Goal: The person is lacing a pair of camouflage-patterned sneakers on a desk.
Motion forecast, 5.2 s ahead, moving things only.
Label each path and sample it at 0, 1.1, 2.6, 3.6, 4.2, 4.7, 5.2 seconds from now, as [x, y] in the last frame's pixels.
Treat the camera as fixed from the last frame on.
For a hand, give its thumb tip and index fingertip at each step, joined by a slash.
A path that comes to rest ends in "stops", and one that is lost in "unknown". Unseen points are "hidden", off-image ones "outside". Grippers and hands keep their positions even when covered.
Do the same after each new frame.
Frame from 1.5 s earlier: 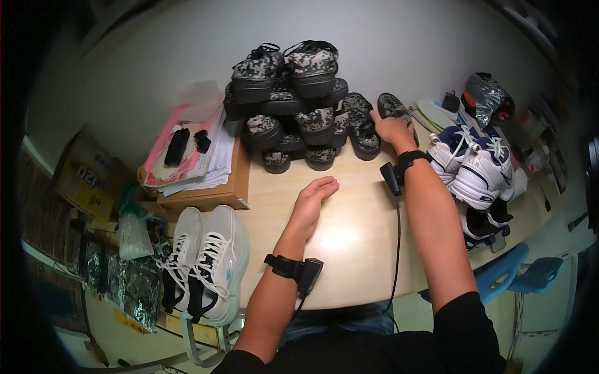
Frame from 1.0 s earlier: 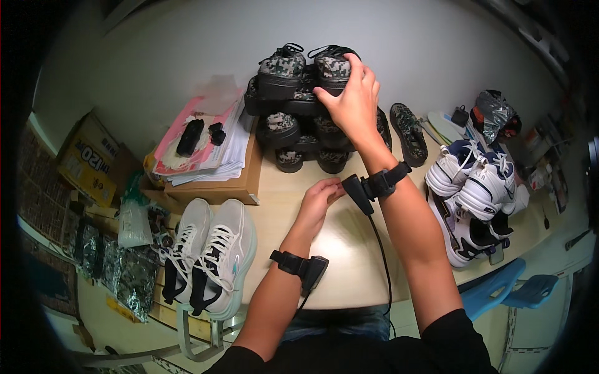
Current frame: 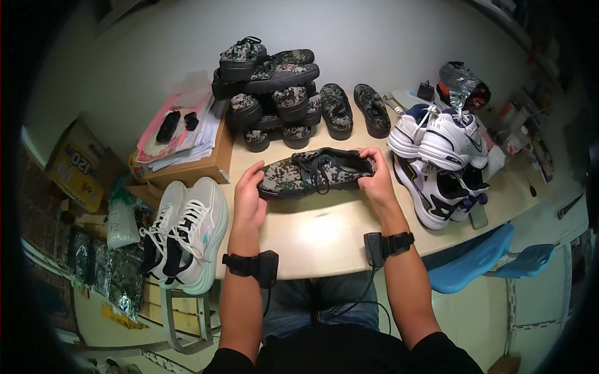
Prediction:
camouflage sneaker: [316, 173] [305, 185] [308, 189] [311, 189] [311, 185] stops
black shoelace: [317, 170] [309, 186] [304, 176] [317, 170] [320, 167] [323, 163] [338, 157]
left hand: [256, 168]/[263, 160] [287, 151]/[302, 145] [298, 153]/[311, 163] [307, 169]/[312, 163] [310, 166]/[312, 155] [309, 164]/[308, 146] [309, 166]/[309, 148]
right hand: [360, 182]/[361, 156] [323, 180]/[318, 172] [319, 175]/[316, 173] [331, 152]/[331, 156] [343, 146]/[345, 137] [326, 163]/[322, 146] [389, 130]/[379, 115]

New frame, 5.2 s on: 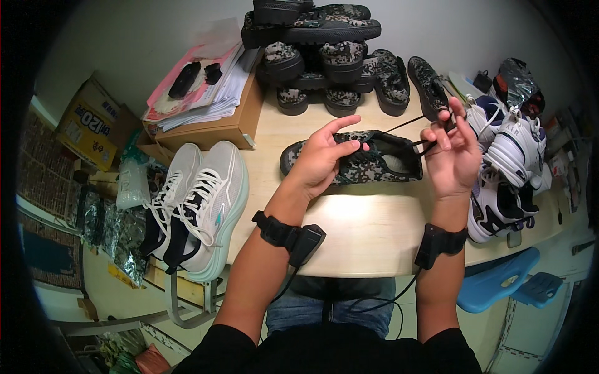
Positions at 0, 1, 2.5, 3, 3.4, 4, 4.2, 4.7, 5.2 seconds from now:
black shoelace: [388, 136] [367, 149] [371, 146] [396, 141] [400, 137] [380, 140] [383, 139] [381, 140] [371, 145]
left hand: [358, 143]/[358, 120] [362, 150]/[351, 111] [360, 144]/[349, 110] [351, 133]/[351, 114] [350, 133]/[350, 116] [351, 134]/[356, 118] [347, 141]/[356, 117] [337, 142]/[338, 108] [340, 143]/[334, 106]
right hand: [462, 120]/[453, 99] [369, 147]/[373, 155] [373, 158]/[374, 153] [464, 133]/[456, 146] [489, 129]/[482, 120] [422, 127]/[429, 117] [401, 133]/[414, 113] [421, 130]/[442, 112] [409, 134]/[413, 133]

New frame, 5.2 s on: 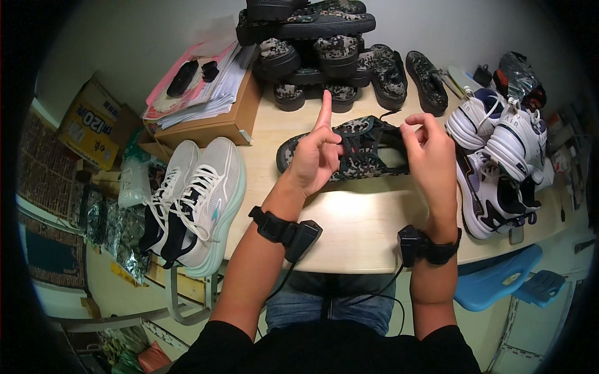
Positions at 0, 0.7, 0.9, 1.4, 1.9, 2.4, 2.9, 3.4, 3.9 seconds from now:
black shoelace: [367, 139] [356, 147] [355, 147] [380, 125] [382, 146] [353, 142] [358, 142] [381, 132] [400, 141]
left hand: [335, 136]/[330, 100] [337, 146]/[334, 101] [342, 148]/[336, 98] [332, 139]/[326, 97] [335, 140]/[327, 97] [333, 144]/[325, 94] [331, 146]/[327, 95] [338, 146]/[336, 98] [341, 145]/[336, 97]
right hand: [405, 127]/[410, 126] [363, 148]/[357, 148] [362, 146]/[359, 148] [453, 114]/[444, 111] [455, 107]/[443, 110] [374, 138]/[361, 137] [396, 123]/[360, 141] [465, 124]/[416, 113] [477, 126]/[469, 109]

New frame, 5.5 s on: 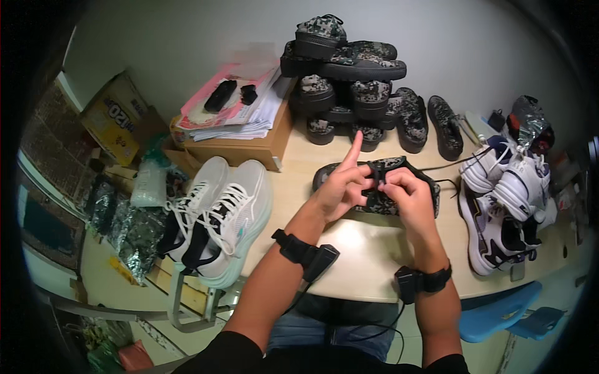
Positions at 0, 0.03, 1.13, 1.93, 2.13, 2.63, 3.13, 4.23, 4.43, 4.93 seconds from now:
black shoelace: [379, 180] [375, 180] [376, 179] [374, 181] [382, 180] [378, 175] [372, 175] [386, 170] [368, 172] [370, 175]
left hand: [359, 180]/[356, 138] [358, 181]/[356, 138] [356, 180]/[353, 137] [356, 183]/[355, 136] [357, 181]/[355, 136] [356, 181]/[354, 136] [357, 175]/[353, 135] [357, 174]/[348, 136] [361, 168]/[354, 140] [369, 173]/[366, 176]
right hand: [384, 185]/[383, 188] [385, 185]/[383, 190] [406, 177]/[398, 182] [398, 181]/[378, 189] [426, 179]/[400, 189] [502, 183]/[480, 135] [393, 203]/[398, 189] [440, 157]/[440, 155] [400, 174]/[399, 171] [389, 183]/[388, 176]

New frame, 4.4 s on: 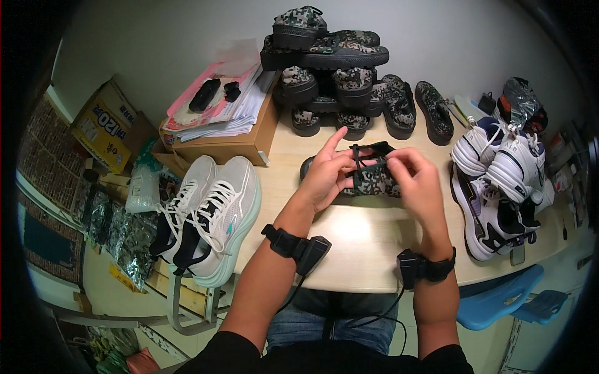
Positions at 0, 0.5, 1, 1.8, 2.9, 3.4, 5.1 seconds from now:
black shoelace: [359, 161] [363, 164] [349, 164] [401, 157] [346, 159] [325, 166] [356, 175]
left hand: [353, 157]/[345, 129] [361, 162]/[359, 165] [332, 136]/[339, 140] [358, 175]/[365, 186] [322, 137]/[331, 128] [289, 136]/[309, 134] [349, 152]/[341, 112]
right hand: [393, 161]/[391, 159] [382, 171]/[381, 164] [377, 200]/[363, 197] [469, 164]/[439, 121] [419, 175]/[385, 158] [364, 188]/[357, 187] [392, 166]/[375, 155]

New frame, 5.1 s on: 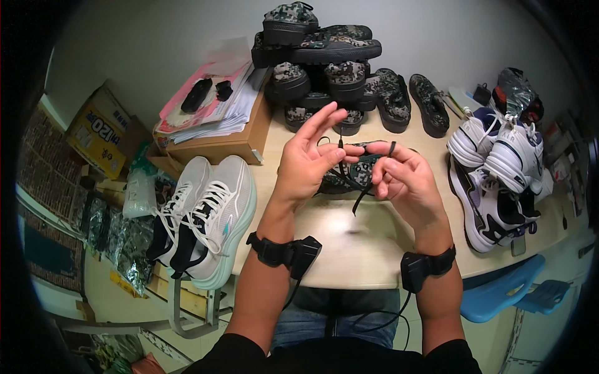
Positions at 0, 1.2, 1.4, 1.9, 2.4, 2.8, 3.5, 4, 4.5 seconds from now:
black shoelace: [351, 170] [356, 177] [356, 177] [352, 177] [349, 193] [347, 188] [347, 160] [273, 157] [344, 225]
left hand: [343, 147]/[333, 106] [366, 158]/[369, 155] [360, 159]/[368, 150] [354, 148]/[362, 145] [372, 172]/[376, 172] [360, 151]/[369, 147] [299, 124]/[308, 120] [236, 119]/[245, 115] [363, 183]/[367, 187]
right hand: [388, 159]/[370, 148] [414, 146]/[392, 136] [414, 146]/[393, 137] [406, 145]/[386, 141] [371, 167]/[371, 152] [371, 154]/[368, 156] [378, 158]/[373, 179] [443, 153]/[433, 170] [369, 182]/[372, 193]

